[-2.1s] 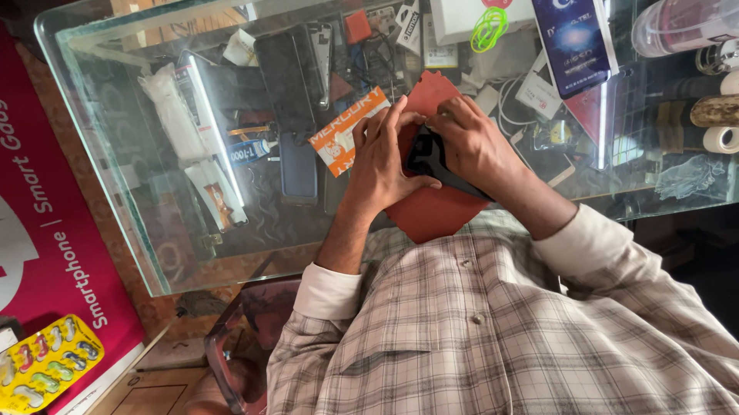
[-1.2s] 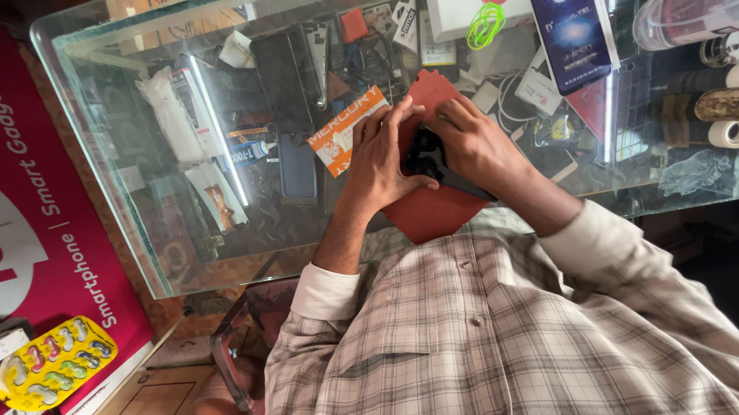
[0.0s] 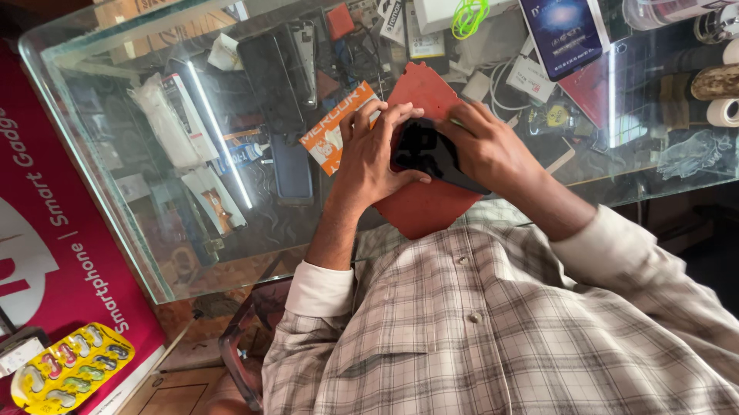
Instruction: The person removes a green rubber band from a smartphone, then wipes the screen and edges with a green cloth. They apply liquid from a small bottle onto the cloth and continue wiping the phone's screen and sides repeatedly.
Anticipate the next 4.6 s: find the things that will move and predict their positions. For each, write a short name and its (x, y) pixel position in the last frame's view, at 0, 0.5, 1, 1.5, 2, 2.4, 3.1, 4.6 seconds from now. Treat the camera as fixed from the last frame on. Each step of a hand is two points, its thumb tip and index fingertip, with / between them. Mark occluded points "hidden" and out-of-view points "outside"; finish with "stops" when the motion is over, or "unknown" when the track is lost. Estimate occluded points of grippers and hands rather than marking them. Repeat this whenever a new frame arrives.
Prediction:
left hand: (434, 184)/(408, 106) (431, 180)/(422, 114) (430, 180)/(417, 112) (430, 177)/(419, 112) (427, 177)/(417, 112) (430, 177)/(416, 110) (431, 177)/(421, 112) (457, 176)/(449, 134)
right hand: (466, 151)/(450, 128) (476, 156)/(460, 134) (481, 155)/(465, 134) (498, 165)/(480, 138) (501, 161)/(483, 140) (496, 162)/(483, 142) (499, 163)/(486, 144) (494, 152)/(482, 132)

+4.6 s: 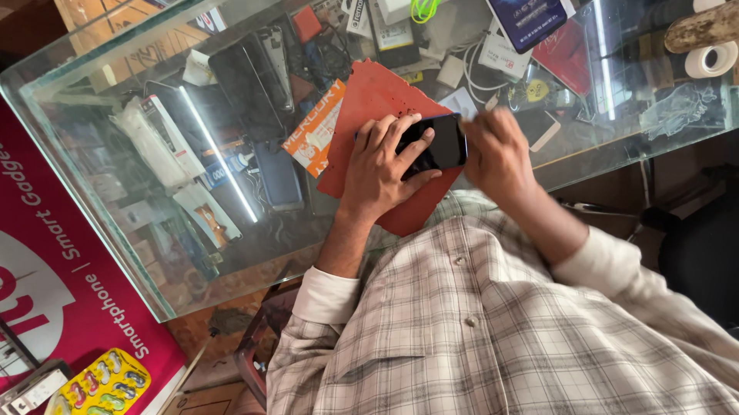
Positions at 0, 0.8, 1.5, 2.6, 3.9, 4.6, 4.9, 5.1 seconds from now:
blue smartphone with black screen: (420, 146) (421, 150) (418, 150) (408, 146) (409, 153) (413, 166) (391, 157) (388, 154)
small green cloth: hidden hidden hidden hidden (500, 155) (500, 153) (485, 147) (437, 131)
left hand: (441, 173)/(429, 131) (441, 176)/(427, 134) (439, 177)/(425, 134) (444, 169)/(435, 117) (424, 154)/(395, 138) (418, 167)/(399, 152) (377, 121)/(364, 125) (370, 114)/(350, 108)
right hand: (476, 144)/(461, 125) (459, 136)/(445, 115) (484, 146)/(467, 129) (468, 147)/(452, 128) (480, 142)/(475, 132) (479, 140)/(476, 131) (461, 138)/(458, 127) (420, 127)/(418, 115)

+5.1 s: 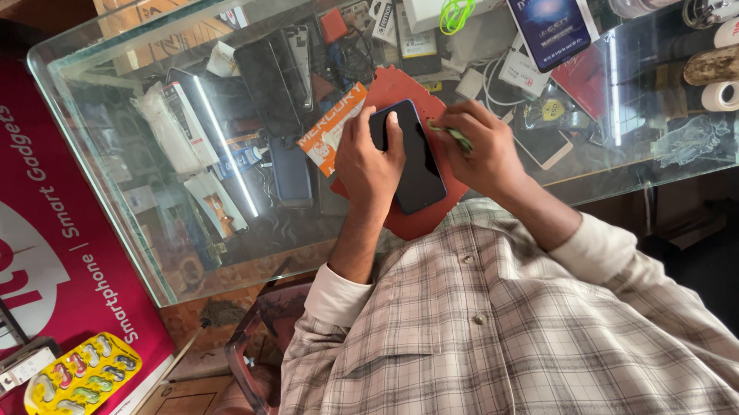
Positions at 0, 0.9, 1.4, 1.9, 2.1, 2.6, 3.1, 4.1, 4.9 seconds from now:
left hand: (394, 116)/(374, 109) (407, 124)/(404, 101) (410, 117)/(408, 97) (408, 117)/(405, 94) (407, 116)/(405, 94) (408, 115)/(406, 93) (407, 115)/(404, 92) (405, 110)/(403, 89) (402, 116)/(402, 93)
right hand: (442, 133)/(442, 121) (431, 135)/(417, 115) (439, 152)/(425, 133) (440, 140)/(424, 122) (439, 135)/(421, 119) (437, 138)/(416, 113) (435, 134)/(417, 110) (446, 156)/(423, 133) (438, 164)/(421, 139)

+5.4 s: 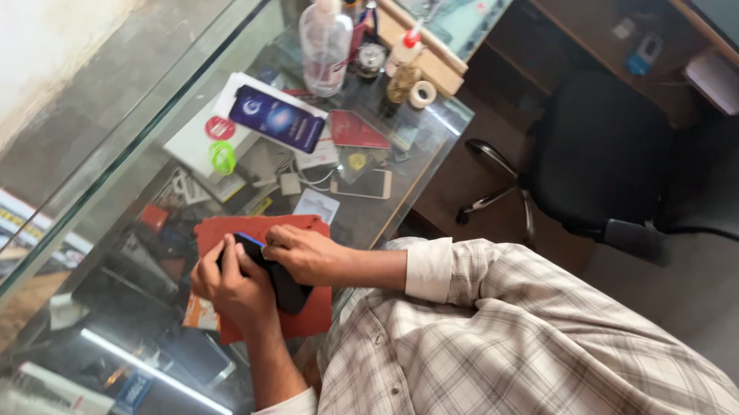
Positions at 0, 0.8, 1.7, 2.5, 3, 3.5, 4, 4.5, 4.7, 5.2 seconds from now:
small green cloth: hidden hidden (268, 253) (302, 267) hidden hidden hidden hidden hidden (268, 261)
right hand: (287, 262)/(269, 254) (277, 251)/(254, 249) (258, 245)/(238, 237) (300, 257)/(274, 249) (307, 263)/(285, 248) (303, 263)/(281, 245) (295, 263)/(277, 247) (277, 255)/(258, 246) (268, 253)/(244, 247) (266, 253)/(242, 245)

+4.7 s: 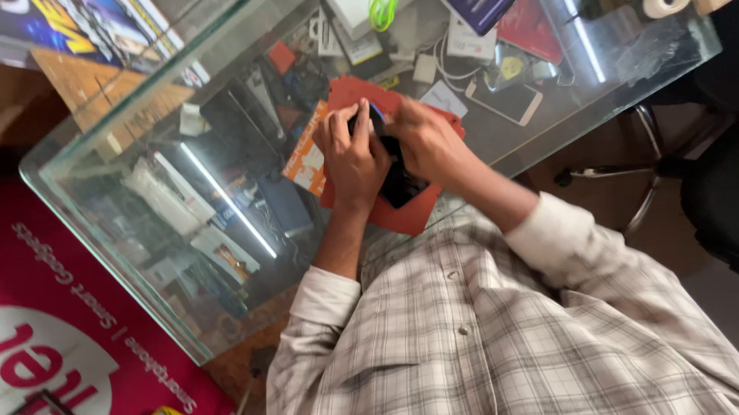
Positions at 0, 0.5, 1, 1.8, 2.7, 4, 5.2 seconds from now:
small green cloth: hidden (393, 147) (418, 165) hidden (407, 156) hidden (393, 127)
left hand: (368, 125)/(362, 97) (365, 124)/(359, 99) (363, 125)/(356, 97) (376, 113)/(355, 101) (381, 117)/(361, 105) (363, 136)/(360, 106) (366, 131)/(362, 99)
right hand: (395, 138)/(375, 122) (393, 137)/(374, 119) (423, 170)/(406, 157) (418, 175)/(406, 160) (418, 173)/(403, 154) (400, 137)/(381, 127) (409, 135)/(385, 124)

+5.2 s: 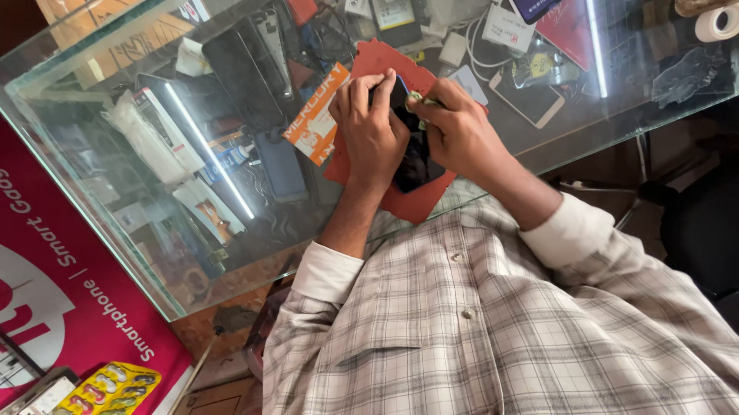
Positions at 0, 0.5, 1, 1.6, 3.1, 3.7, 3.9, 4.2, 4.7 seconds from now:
small green cloth: (417, 105) (473, 127) (477, 144) (450, 142) (440, 117) (437, 112) (438, 119) (453, 152) (469, 157)
left hand: (387, 105)/(390, 69) (438, 111)/(435, 86) (442, 139)/(438, 143) (416, 93)/(399, 68) (402, 93)/(401, 63) stops
right hand: (432, 116)/(410, 100) (483, 109)/(475, 97) (458, 129)/(472, 125) (452, 154)/(437, 135) (450, 154)/(435, 122) (440, 144)/(429, 117) (437, 141)/(426, 114) (445, 154)/(433, 132) (482, 179)/(466, 159)

